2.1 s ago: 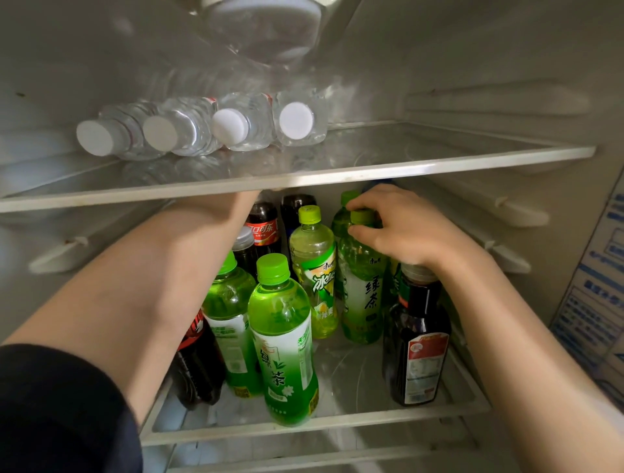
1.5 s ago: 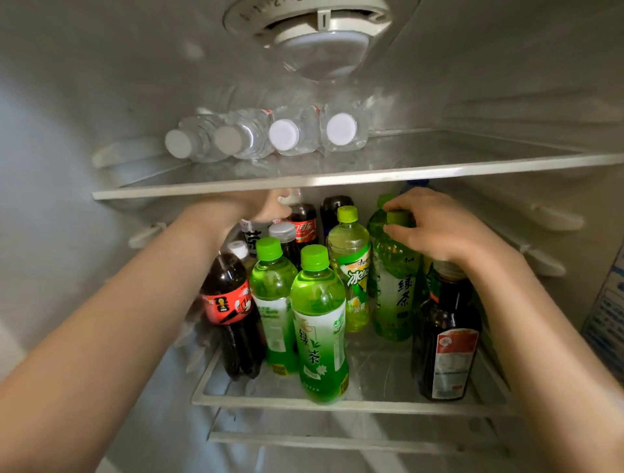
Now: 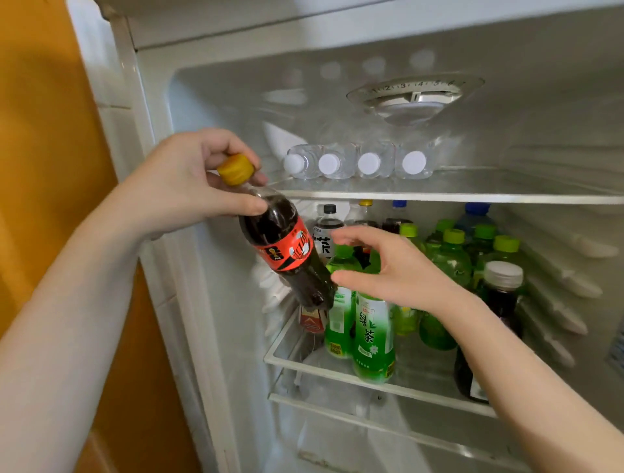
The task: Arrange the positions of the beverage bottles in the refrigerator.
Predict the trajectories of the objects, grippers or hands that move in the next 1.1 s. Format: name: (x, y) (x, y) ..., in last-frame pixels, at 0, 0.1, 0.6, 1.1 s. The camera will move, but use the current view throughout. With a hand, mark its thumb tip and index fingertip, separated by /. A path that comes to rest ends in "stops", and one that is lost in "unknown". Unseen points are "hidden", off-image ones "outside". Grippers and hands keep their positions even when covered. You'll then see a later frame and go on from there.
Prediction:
cola bottle with yellow cap and red label: (286, 244) (287, 235) (342, 243) (371, 221)
left hand: (266, 211)/(260, 171) (254, 196)/(250, 154) (284, 253)/(281, 229) (330, 224)/(324, 206)
right hand: (332, 276)/(328, 232) (311, 294)/(307, 229) (391, 268)/(381, 215) (430, 237)/(446, 207)

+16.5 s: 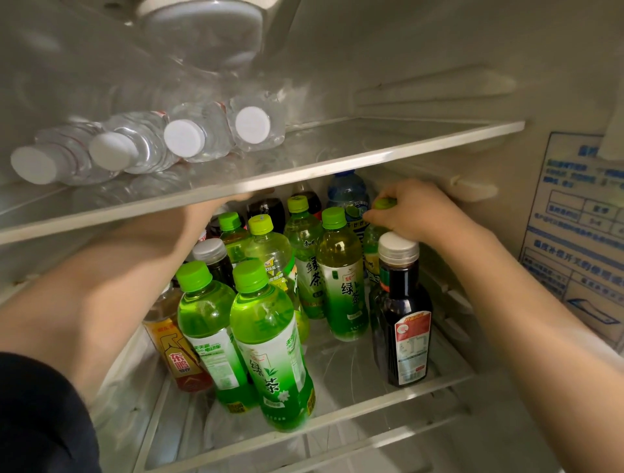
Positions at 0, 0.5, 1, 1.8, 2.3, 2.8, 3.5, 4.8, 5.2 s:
green tea bottle with white and green label: (341, 276) (341, 276) (341, 276) (341, 276) (341, 276) (341, 276) (341, 276) (325, 260) (328, 260)
green tea bottle with green cap: (306, 258) (309, 260) (343, 219) (377, 218) (381, 232) stops
iced green tea bottle with lime cap and yellow-green label: (375, 252) (379, 249) (380, 240) (379, 235) (382, 230) (391, 230) stops
right hand: (362, 212)/(370, 209) (370, 201)/(368, 197) (391, 213)/(385, 186) (394, 216)/(388, 187) (401, 209)/(394, 188) (380, 283)/(407, 228) (383, 289)/(409, 229) (382, 291)/(404, 238) (382, 291)/(404, 237)

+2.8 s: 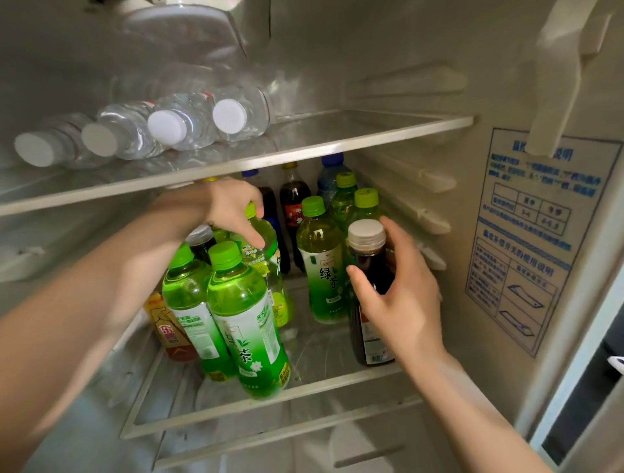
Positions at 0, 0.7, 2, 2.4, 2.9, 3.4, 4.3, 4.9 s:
green tea bottle with white and green label: (322, 261) (322, 261) (300, 245) (296, 244) (294, 257) stops
green tea bottle with green cap: (343, 210) (343, 210) (343, 210) (343, 210) (336, 230) (339, 230) (342, 224) (342, 224)
iced green tea bottle with lime cap and yellow-green label: (265, 263) (265, 263) (265, 263) (265, 263) (265, 263) (265, 263) (269, 263) (319, 267)
dark sauce bottle with white cap: (371, 295) (371, 298) (372, 298) (371, 298) (373, 298) (373, 297) (381, 306) (397, 307)
left hand: (264, 247)/(262, 218) (303, 225)/(299, 200) (303, 224)/(305, 194) (303, 223)/(309, 191) (358, 199)/(359, 170) (356, 207)/(353, 175) (274, 241)/(261, 210) (301, 250)/(325, 219)
right hand: (349, 268)/(378, 218) (351, 273)/(377, 218) (351, 275)/(373, 226) (351, 276)/(373, 226) (351, 276)/(375, 225) (353, 276)/(374, 227) (371, 286)/(401, 240) (396, 287)/(430, 243)

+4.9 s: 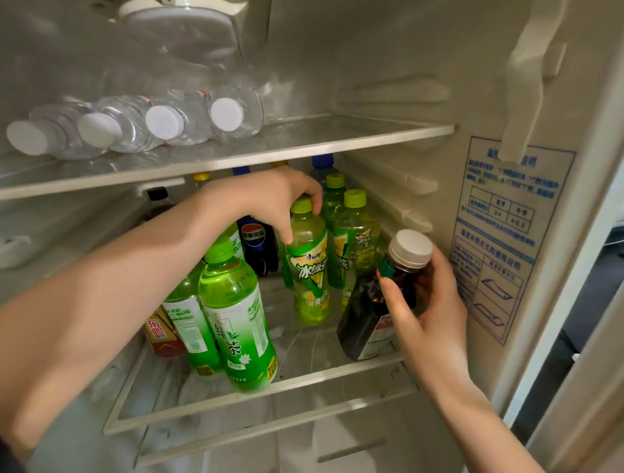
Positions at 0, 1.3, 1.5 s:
left hand: (290, 246)/(314, 217) (365, 205)/(374, 199) (367, 205)/(367, 198)

